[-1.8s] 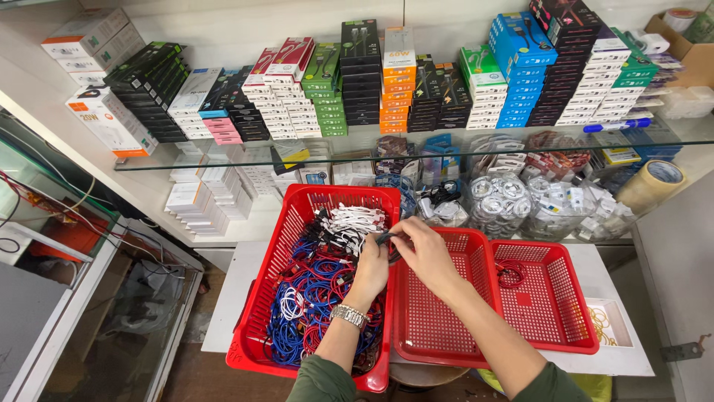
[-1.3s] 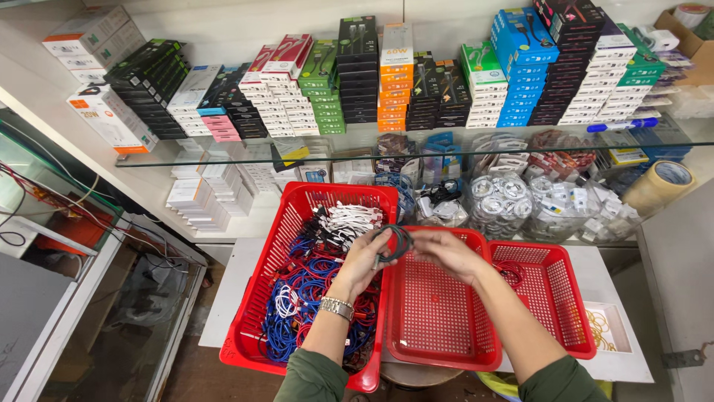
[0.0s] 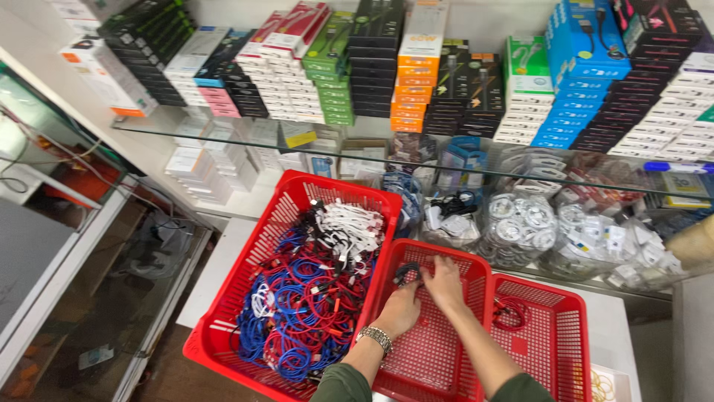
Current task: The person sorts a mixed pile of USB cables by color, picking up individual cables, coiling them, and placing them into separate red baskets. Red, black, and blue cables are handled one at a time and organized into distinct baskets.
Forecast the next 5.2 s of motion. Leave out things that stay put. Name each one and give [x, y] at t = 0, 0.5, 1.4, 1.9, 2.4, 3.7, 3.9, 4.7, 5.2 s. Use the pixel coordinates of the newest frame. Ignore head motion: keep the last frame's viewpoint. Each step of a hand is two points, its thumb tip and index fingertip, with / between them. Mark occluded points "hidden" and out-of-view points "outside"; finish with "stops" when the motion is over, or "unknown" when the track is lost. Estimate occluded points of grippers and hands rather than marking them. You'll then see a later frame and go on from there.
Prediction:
red USB cable: hidden hidden hidden hidden [304, 272] [285, 265] [306, 274] [322, 270] [277, 238]
left hand: [416, 296]/[418, 278] [289, 257]/[300, 250] [274, 273]/[270, 268] [262, 276]/[258, 272] [304, 279]/[306, 273] [261, 248]/[273, 232] [314, 278]/[322, 281] [331, 274]/[337, 258] [241, 221]/[264, 229]
right hand: [421, 266]/[429, 257] [331, 280]/[331, 272] [341, 289]/[348, 269] [328, 266]/[331, 263] [311, 276]/[314, 267] [314, 234]/[313, 251] [316, 221]/[313, 237] [304, 222]/[296, 233] [332, 286]/[332, 281]

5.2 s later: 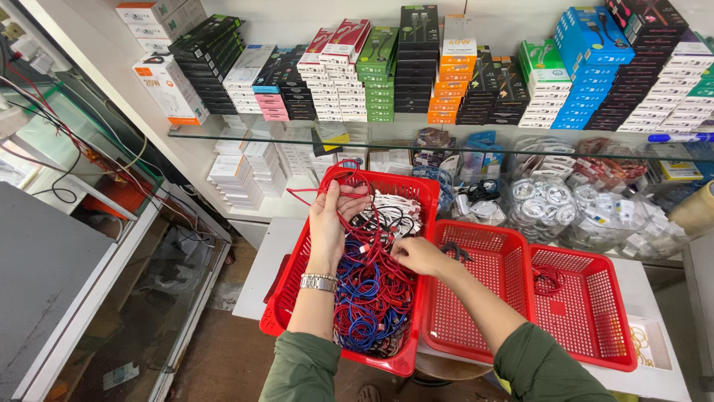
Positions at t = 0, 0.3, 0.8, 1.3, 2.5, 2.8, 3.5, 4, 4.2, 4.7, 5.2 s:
red USB cable: [351, 207] [353, 209] [362, 219] [397, 219] [430, 241] [433, 214] [435, 230] [411, 232] [415, 234] [397, 225] [384, 188]
left hand: [335, 184]/[352, 192] [335, 186]/[354, 193] [345, 207]/[360, 210] [347, 234]/[361, 234] [392, 216]/[405, 226] [407, 216]/[411, 236] [425, 228]/[427, 247] [398, 217]/[395, 225] [407, 224]/[413, 247] [385, 227]/[369, 232] [371, 176]/[381, 179]
right hand: [394, 253]/[391, 250] [375, 248]/[376, 243] [382, 244]/[381, 232] [485, 198]/[471, 196] [460, 243]/[461, 212] [454, 218]/[444, 220] [456, 211]/[448, 214] [428, 245]/[422, 253] [451, 206]/[440, 209] [444, 222]/[436, 229] [419, 241]/[413, 243]

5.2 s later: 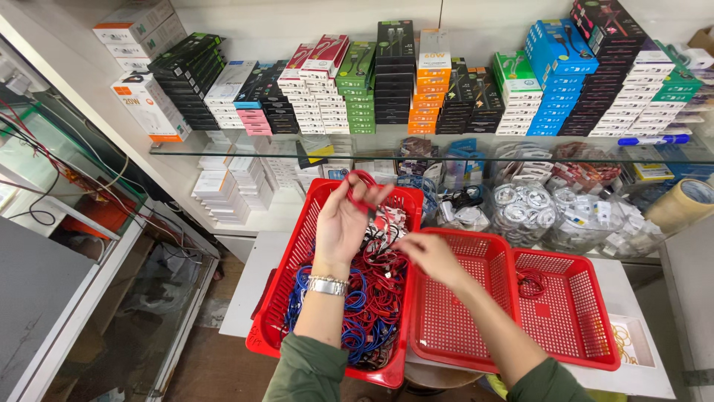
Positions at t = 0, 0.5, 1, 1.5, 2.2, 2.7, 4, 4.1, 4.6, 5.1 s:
red USB cable: [364, 194] [377, 233] [360, 215] [383, 228] [404, 229] [462, 251] [550, 273] [544, 275] [531, 282] [531, 282]
left hand: [349, 183]/[358, 186] [363, 253]/[353, 266] [369, 199]/[372, 201] [368, 211]/[372, 226] [403, 231]/[406, 242] [456, 229]/[465, 233] [541, 288]/[539, 268] [535, 293]/[533, 275] [516, 243]/[518, 238] [388, 224]/[390, 221]
right hand: [401, 245]/[395, 248] [435, 205]/[434, 212] [377, 270]/[376, 272] [403, 253]/[397, 258] [412, 237]/[416, 217] [468, 231]/[469, 234] [543, 282]/[553, 272] [542, 283]/[551, 270] [521, 234]/[523, 224] [402, 240]/[397, 239]

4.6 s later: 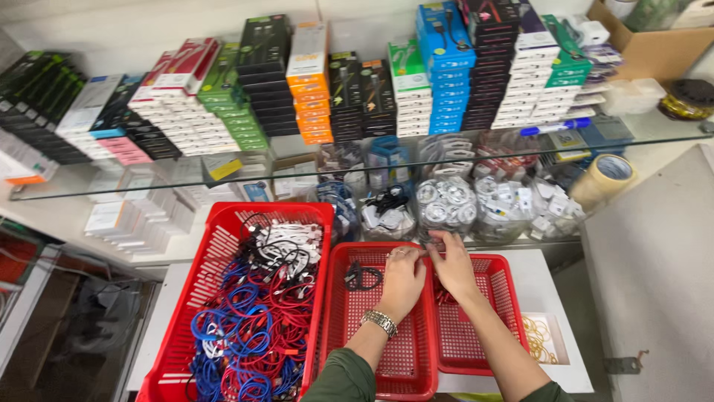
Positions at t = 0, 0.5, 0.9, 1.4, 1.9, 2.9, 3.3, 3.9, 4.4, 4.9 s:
red USB cable: hidden hidden [252, 275] [248, 243] [220, 297] [259, 290] [249, 282] [250, 288] [259, 285] [251, 278]
left hand: [420, 263]/[422, 256] [276, 264]/[281, 258] [229, 290]/[239, 282] [170, 264]/[190, 260] [197, 267]/[212, 258] [295, 313]/[299, 295] [244, 284]/[257, 269] [222, 304]/[232, 282] [261, 289]/[277, 289] [275, 292]/[282, 287]
right hand: [430, 247]/[433, 235] [306, 271]/[303, 269] [256, 277]/[266, 275] [270, 220]/[266, 222] [212, 282]/[214, 243] [261, 251]/[253, 262] [276, 279]/[280, 271] [296, 250]/[287, 251] [268, 268]/[268, 251] [248, 293]/[261, 280]

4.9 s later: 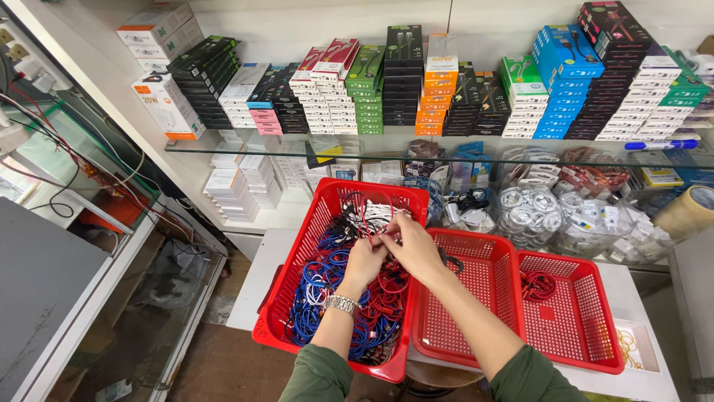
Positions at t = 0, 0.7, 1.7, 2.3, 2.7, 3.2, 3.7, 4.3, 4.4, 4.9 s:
red USB cable: [375, 229] [382, 230] [408, 228] [395, 221] [377, 232] [360, 220] [394, 232] [379, 227] [382, 232] [389, 220]
left hand: [388, 247]/[391, 245] [387, 229]/[399, 232] [399, 226]/[397, 230] [371, 203]/[384, 212] [369, 227]/[372, 232] [366, 206]/[370, 207] [379, 212]/[388, 222] [338, 212]/[350, 213] [354, 219]/[366, 220] [347, 222]/[358, 231]
right hand: [381, 236]/[392, 228] [460, 263]/[463, 268] [412, 230]/[409, 233] [415, 206]/[410, 209] [399, 227]/[394, 238] [374, 267]/[364, 277] [404, 244]/[400, 247] [432, 230]/[422, 233] [416, 232]/[408, 236] [461, 206]/[452, 217]

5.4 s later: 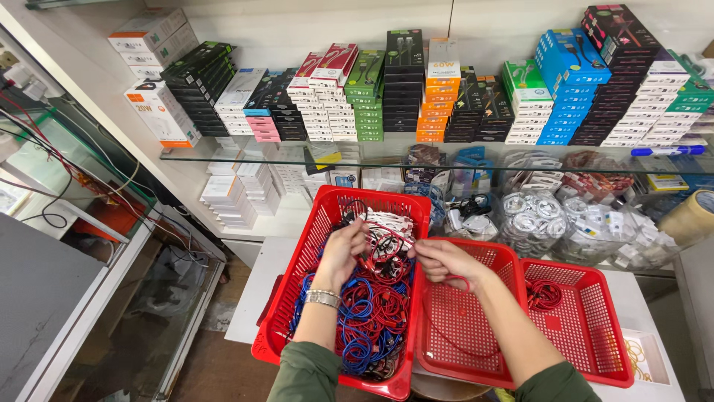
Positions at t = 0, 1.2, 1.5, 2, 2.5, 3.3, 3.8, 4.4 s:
red USB cable: [390, 238] [380, 249] [391, 248] [401, 269] [370, 248] [383, 252] [391, 282] [417, 249]
left hand: [358, 219]/[367, 232] [381, 244]/[378, 251] [375, 227]/[385, 231] [403, 263]/[403, 282] [379, 248]/[373, 254] [384, 246]/[388, 260] [402, 255]/[409, 261] [415, 257]/[407, 247]
right hand: [420, 247]/[414, 258] [405, 263]/[400, 267] [404, 250]/[397, 256] [417, 257]/[414, 264] [394, 279]/[390, 274] [390, 261]/[391, 252] [400, 265]/[394, 258] [431, 255]/[435, 245]

